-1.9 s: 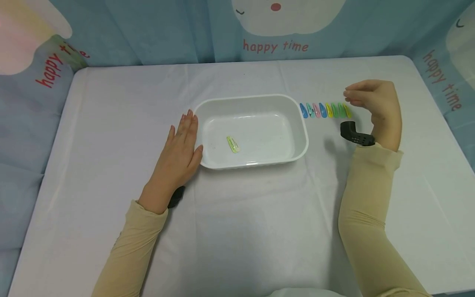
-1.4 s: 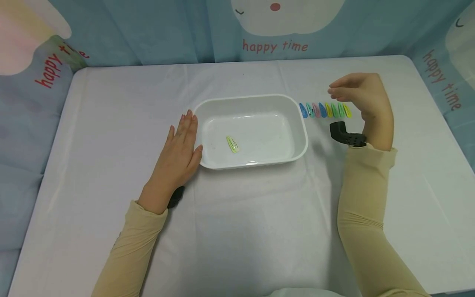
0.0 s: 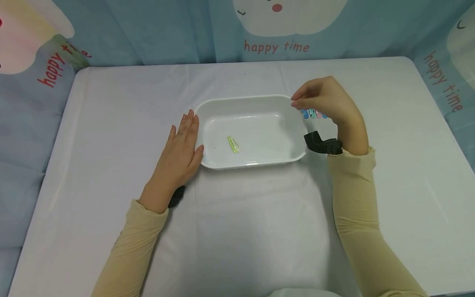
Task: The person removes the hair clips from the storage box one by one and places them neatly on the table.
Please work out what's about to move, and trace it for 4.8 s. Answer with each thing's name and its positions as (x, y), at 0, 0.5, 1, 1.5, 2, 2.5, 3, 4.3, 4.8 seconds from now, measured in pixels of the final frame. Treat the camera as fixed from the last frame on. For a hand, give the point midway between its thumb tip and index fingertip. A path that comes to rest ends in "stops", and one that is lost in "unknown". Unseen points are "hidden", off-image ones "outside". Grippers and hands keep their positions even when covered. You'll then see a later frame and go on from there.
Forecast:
right hand: (290, 101) (273, 109) (242, 118) (230, 131) (230, 139) (230, 143) (230, 144) (230, 142) (231, 137)

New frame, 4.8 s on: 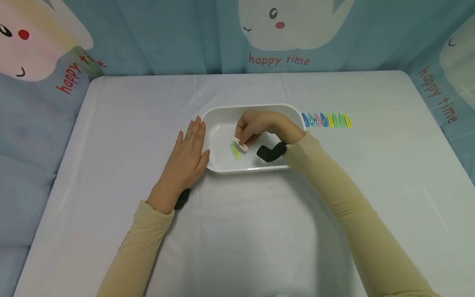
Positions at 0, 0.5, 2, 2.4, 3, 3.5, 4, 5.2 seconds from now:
white hair clip: (240, 144) (245, 137) (278, 120) (287, 115) (306, 108) (314, 107) (319, 105) (332, 103)
right hand: (235, 142) (240, 134) (276, 118) (285, 113) (303, 105) (312, 103) (318, 102) (332, 100)

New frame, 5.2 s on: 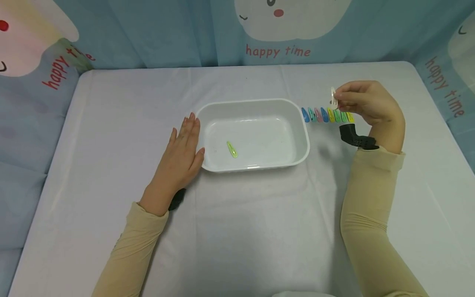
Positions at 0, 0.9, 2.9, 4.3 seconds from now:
white hair clip: (333, 98) (341, 99) (355, 107) (355, 115)
right hand: (333, 94) (342, 95) (356, 102) (354, 109)

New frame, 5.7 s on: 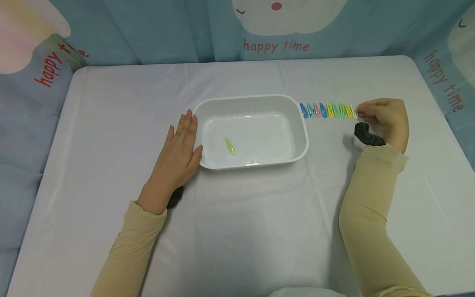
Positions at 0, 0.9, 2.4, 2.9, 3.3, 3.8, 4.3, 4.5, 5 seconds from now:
right hand: (356, 105) (349, 91) (282, 104) (255, 116) (236, 122) (223, 130) (226, 140) (225, 142) (224, 147)

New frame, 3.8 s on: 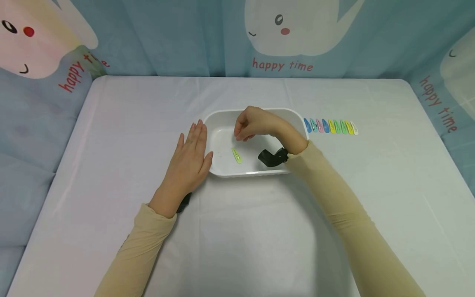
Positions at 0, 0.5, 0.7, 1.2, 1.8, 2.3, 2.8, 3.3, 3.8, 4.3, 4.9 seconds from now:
lime green hair clip: (237, 156) (237, 156) (237, 156) (236, 155) (239, 154) (239, 152) (241, 146) (245, 142) (247, 137) (249, 133) (262, 131)
right hand: (233, 138) (235, 148) (234, 150) (233, 155) (233, 153) (235, 151) (236, 145) (240, 140) (243, 136) (245, 132) (259, 129)

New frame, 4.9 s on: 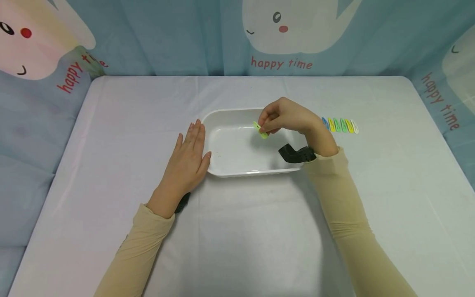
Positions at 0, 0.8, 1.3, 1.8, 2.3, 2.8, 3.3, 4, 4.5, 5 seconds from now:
lime green hair clip: (260, 130) (272, 126) (278, 124) (286, 119) (292, 118) (297, 117) (304, 116) (313, 114) (320, 113) (328, 112)
right hand: (257, 128) (268, 124) (276, 122) (283, 118) (290, 117) (294, 115) (302, 113) (311, 111) (319, 110) (327, 110)

